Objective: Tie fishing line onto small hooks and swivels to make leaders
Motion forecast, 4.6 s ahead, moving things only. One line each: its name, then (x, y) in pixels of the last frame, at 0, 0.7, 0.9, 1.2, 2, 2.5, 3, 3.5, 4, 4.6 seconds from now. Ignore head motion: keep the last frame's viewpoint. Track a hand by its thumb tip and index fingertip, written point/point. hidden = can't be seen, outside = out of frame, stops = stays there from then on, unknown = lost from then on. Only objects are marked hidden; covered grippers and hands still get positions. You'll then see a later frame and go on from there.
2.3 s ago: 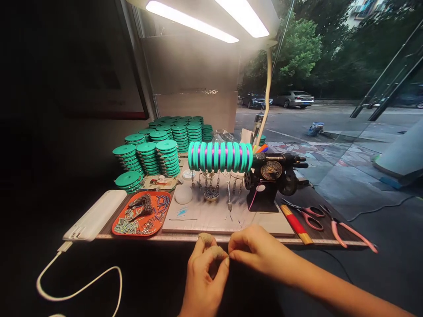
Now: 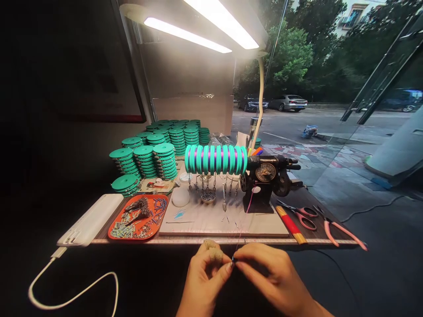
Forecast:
fishing line with small fittings: (233, 260) (231, 260) (229, 261) (229, 261) (230, 261) (238, 251) (233, 243) (216, 246) (196, 249) (197, 251)
left hand: (234, 263)/(233, 271) (225, 279)/(230, 267) (225, 279)/(229, 267) (225, 278)/(227, 268) (234, 261)/(231, 260) (239, 267)/(233, 266) (233, 250)/(228, 259) (188, 248)/(176, 256) (193, 240)/(200, 246) (197, 245)/(201, 245)
right hand: (240, 263)/(233, 268) (231, 255)/(231, 261) (231, 256)/(230, 265) (233, 258)/(228, 269) (234, 264)/(230, 268) (247, 245)/(246, 257) (244, 239)/(241, 248) (181, 232)/(175, 237) (215, 242)/(215, 241) (209, 252)/(208, 250)

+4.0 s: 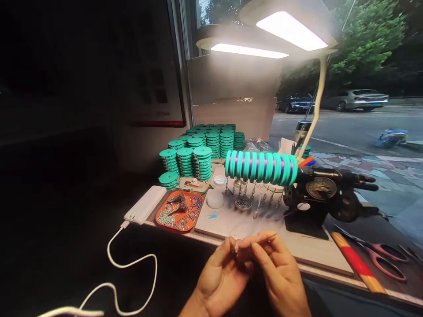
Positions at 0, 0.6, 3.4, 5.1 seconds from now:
pink-handled pliers: (415, 257) (415, 257) (265, 285) outside
red and yellow stick: (357, 262) (357, 262) (357, 262) (246, 262)
right hand: (257, 248)/(256, 246) (249, 255)/(247, 253) (294, 301)/(272, 289) (265, 267)/(253, 258)

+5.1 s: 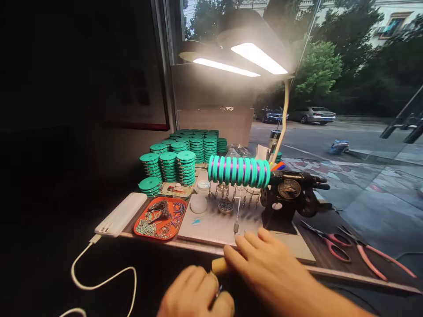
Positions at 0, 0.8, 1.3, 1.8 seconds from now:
red and yellow stick: (228, 263) (219, 237) (316, 236) (326, 240)
left hand: (228, 295)/(231, 307) (230, 282)/(233, 276) unknown
right hand: (245, 265)/(234, 258) (212, 223)/(220, 235) (326, 237)/(314, 234) (332, 236)/(328, 232)

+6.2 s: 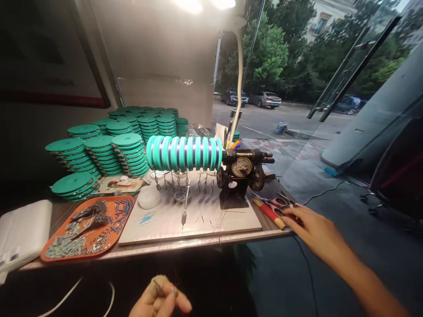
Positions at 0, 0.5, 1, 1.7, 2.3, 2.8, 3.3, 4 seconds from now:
pink-handled scissors: (278, 206) (275, 209) outside outside (217, 311) (283, 216) (278, 218) (278, 218)
thin metal needle: hidden hidden outside outside outside outside (181, 303) (149, 236)
fishing line with small fittings: hidden hidden outside outside outside (161, 312) hidden hidden
right hand: (285, 214)/(281, 215) (279, 208)/(278, 212) outside/(230, 314) outside (233, 312)/(240, 309) (282, 214)/(292, 208) (283, 212)/(287, 206) (180, 199)/(184, 201)

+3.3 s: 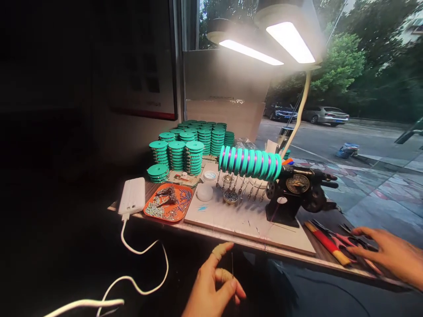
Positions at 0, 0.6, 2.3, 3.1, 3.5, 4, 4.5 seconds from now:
thin metal needle: (233, 271) (209, 214) (206, 217) stops
fishing line with small fittings: hidden hidden (210, 249) (205, 256) (207, 261) (206, 268) (207, 260)
left hand: (239, 282)/(230, 246) (203, 214)/(210, 216) (206, 251)/(203, 245) (206, 259)/(205, 262) (211, 264)/(205, 264) (214, 271)/(202, 251) (211, 261)/(206, 269)
right hand: (348, 238)/(354, 233) (237, 192)/(237, 195) (220, 252)/(219, 259) (212, 255)/(209, 265) (208, 257)/(205, 266) (207, 262)/(207, 272) (207, 254)/(208, 265)

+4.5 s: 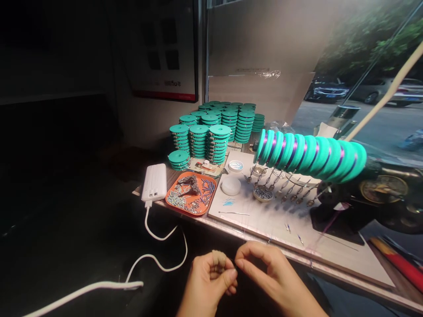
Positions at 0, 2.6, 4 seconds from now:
fishing line with small fittings: (235, 264) hidden (166, 236)
right hand: (236, 258)/(238, 270) (193, 170)/(195, 164) (164, 222)/(178, 243)

